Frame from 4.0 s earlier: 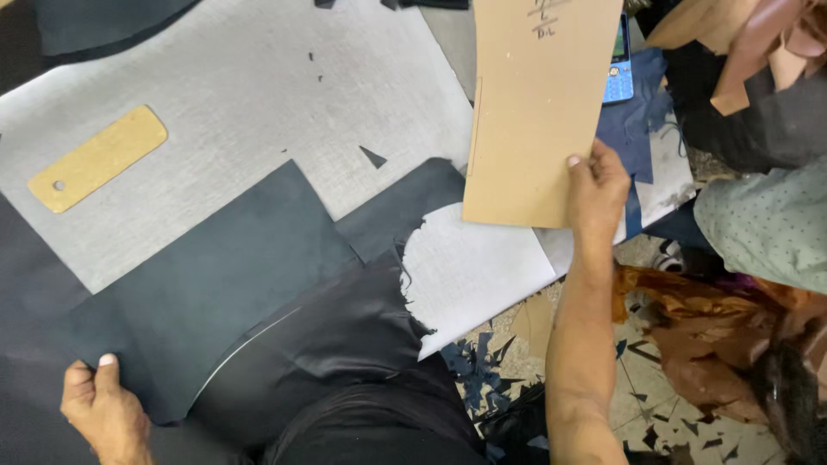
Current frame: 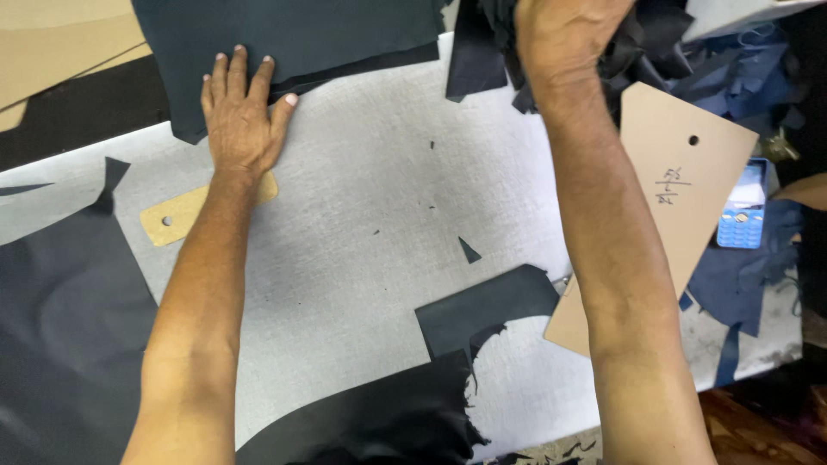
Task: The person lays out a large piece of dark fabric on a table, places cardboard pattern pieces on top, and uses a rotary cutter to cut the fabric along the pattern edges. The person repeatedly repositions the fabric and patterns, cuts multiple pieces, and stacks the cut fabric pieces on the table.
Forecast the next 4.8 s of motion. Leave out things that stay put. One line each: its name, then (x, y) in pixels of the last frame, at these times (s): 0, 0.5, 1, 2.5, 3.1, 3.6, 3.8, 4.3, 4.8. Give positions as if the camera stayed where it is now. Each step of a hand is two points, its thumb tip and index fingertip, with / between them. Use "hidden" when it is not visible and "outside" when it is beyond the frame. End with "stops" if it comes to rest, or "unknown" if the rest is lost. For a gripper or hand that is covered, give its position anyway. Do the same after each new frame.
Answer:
large cardboard pattern: (672, 194) (637, 225) (776, 425) hidden hidden hidden hidden hidden hidden
large dark green-gray leather panel: (297, 32) (268, 70) hidden hidden hidden hidden hidden hidden hidden
large black leather hide: (71, 355) (71, 355) (71, 355) (105, 404) (109, 437) (56, 437) (52, 455) (60, 456) (69, 464)
left hand: (305, 83)/(270, 46) (302, 306)/(299, 288) outside (281, 425)/(257, 412) (287, 414)/(276, 417) outside (255, 447)/(244, 440) (362, 307)/(344, 305) (371, 342)/(346, 296)

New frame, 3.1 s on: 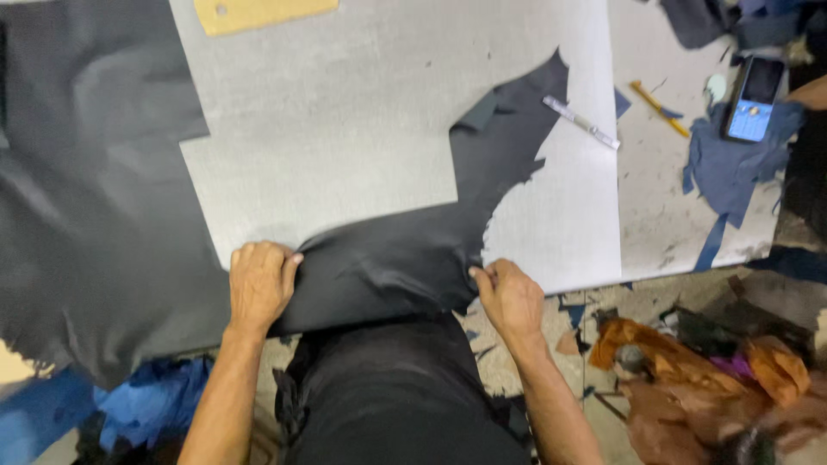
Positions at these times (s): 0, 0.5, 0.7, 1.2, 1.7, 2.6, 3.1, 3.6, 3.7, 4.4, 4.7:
large black leather hide: (123, 245) (69, 229) (75, 230) (74, 242) (71, 266) stops
narrow yellow pattern with hole: (265, 10) (265, 10) (265, 10) (265, 10) (265, 10) (265, 10) (306, 41) (344, 68) (351, 73) (292, 92) (218, 137)
silver cutting knife: (580, 123) (580, 123) (580, 123) (580, 123) (580, 123) (560, 152) (582, 187) (547, 194) (547, 191) (532, 183) (530, 181)
left hand: (301, 258)/(290, 258) (213, 329)/(193, 325) (271, 274)/(261, 266) (389, 162)/(372, 157) (392, 199)/(374, 151) (358, 172)/(333, 125) unknown
right hand: (474, 267)/(487, 271) (393, 340)/(409, 342) (470, 257)/(477, 249) (478, 182)/(490, 182) (453, 143)/(461, 133) (583, 156)/(576, 146) (579, 193)/(593, 178) (549, 200)/(550, 182) (547, 199)/(548, 181) (532, 192)/(532, 174) (530, 190)/(527, 173)

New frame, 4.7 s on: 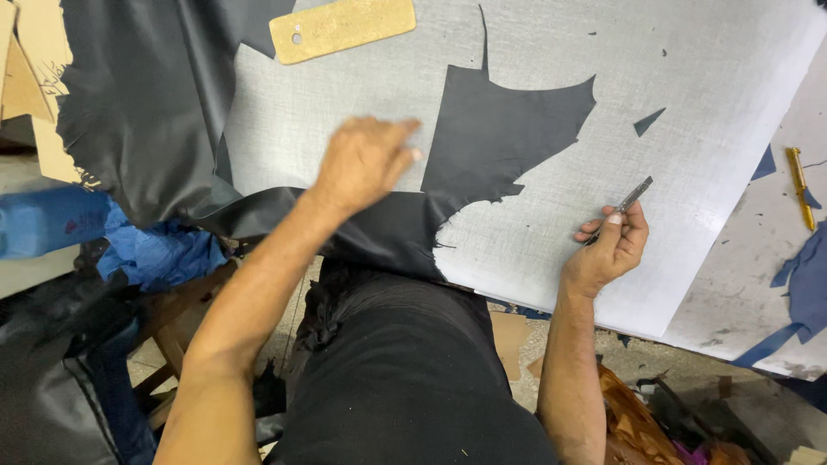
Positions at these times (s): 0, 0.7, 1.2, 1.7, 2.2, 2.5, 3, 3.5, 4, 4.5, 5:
large black leather hide: (149, 103) (149, 103) (149, 103) (149, 103) (149, 103) (149, 103) (149, 103) (149, 103) (190, 55) (153, 115) (153, 115)
narrow yellow pattern with hole: (342, 25) (346, 22) (509, 119) (506, 114) (509, 112) (509, 112) (509, 112) (509, 112) (537, 120) outside outside
silver cutting knife: (624, 207) (619, 205) (621, 205) (622, 204) (623, 202) (627, 202) (628, 201) (571, 143) (533, 127) (466, 63) (451, 254)
left hand: (415, 149)/(416, 121) (342, 60)/(335, 8) (486, 138)/(498, 117) (516, 201)/(504, 129) (345, 138)/(347, 119) (407, 216)/(411, 212) (436, 223)/(438, 218) (380, 150)/(383, 139) outside outside unknown
right hand: (618, 216)/(624, 198) (614, 218)/(622, 200) (613, 220)/(620, 203) (613, 220)/(622, 202) (615, 217)/(623, 200) (619, 217)/(627, 200) (618, 217)/(626, 199) (557, 149)/(581, 131) (534, 140)/(537, 104) (485, 74)/(478, 42) (458, 250)/(456, 229)

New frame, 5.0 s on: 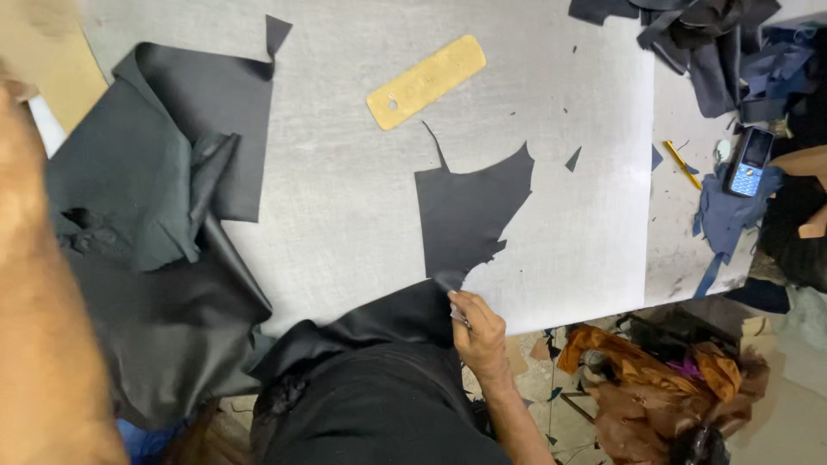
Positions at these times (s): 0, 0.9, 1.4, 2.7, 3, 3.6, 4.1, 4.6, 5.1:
silver cutting knife: (461, 316) (515, 196) (462, 174) (428, 228) (428, 238) (450, 231) (519, 225) (496, 200) outside
small rectangular cardboard pattern: (152, 85) (458, 198) (428, 204) (464, 201) (467, 201) (469, 200) (409, 115) (307, 71) (307, 71)
small black leather rectangle: hidden hidden hidden hidden hidden hidden (450, 195) (463, 195) outside
right hand: (459, 307)/(453, 291) (529, 210)/(522, 190) (440, 195)/(421, 174) (435, 242)/(435, 222) (427, 245)/(427, 225) (466, 241)/(441, 226) (517, 222)/(517, 204) (494, 194)/(497, 187) outside

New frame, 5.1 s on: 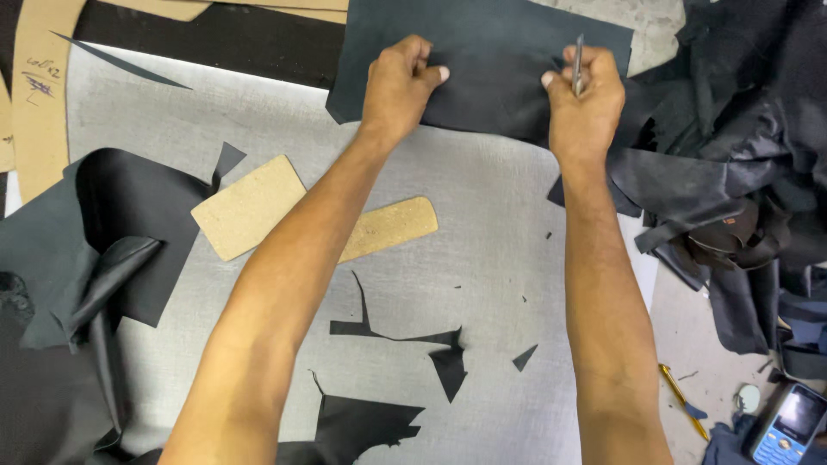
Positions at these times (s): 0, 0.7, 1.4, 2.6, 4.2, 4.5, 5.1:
large black leather hide: (58, 387) (58, 387) (58, 387) (58, 387) (221, 341) (200, 356) (191, 345)
silver cutting knife: (578, 67) (490, 415) outside outside (640, 364) (598, 398) (545, 400)
small rectangular cardboard pattern: (247, 207) (252, 203) (249, 253) hidden hidden hidden hidden
small black leather rectangle: (491, 93) (491, 64) stops
left hand: (442, 69)/(429, 57) (250, 233)/(216, 174) (258, 259)/(252, 258) (191, 393)/(200, 371) unknown
right hand: (547, 79)/(567, 59) (500, 400)/(498, 388) outside outside (636, 381)/(646, 382) (587, 395)/(612, 389) (544, 381)/(552, 388)

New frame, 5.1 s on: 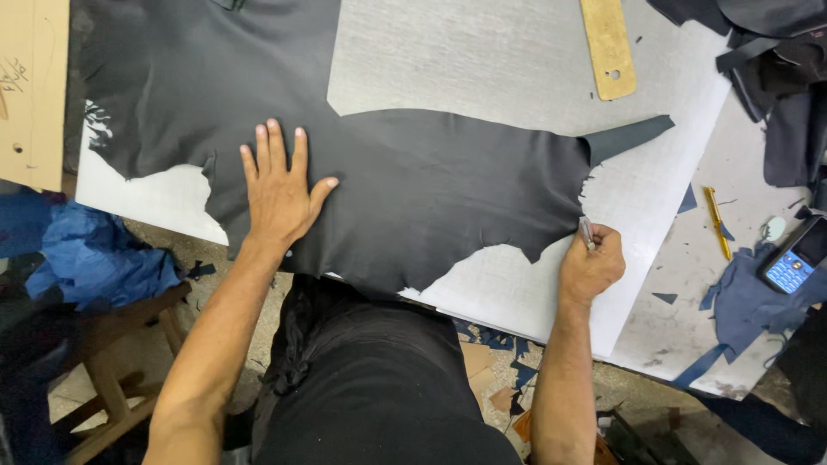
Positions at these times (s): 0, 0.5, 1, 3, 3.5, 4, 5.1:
large black leather hide: (284, 110) (282, 130) (282, 130) (282, 130) (282, 130) (282, 130) (305, 111)
silver cutting knife: (588, 234) (612, 231) (685, 203) stops
left hand: (342, 179)/(303, 128) (579, 262)/(599, 211) (289, 138)/(254, 83) (150, 54)/outside unknown
right hand: (586, 223)/(593, 230) (604, 220)/(614, 227) (441, 237)/(454, 212) unknown

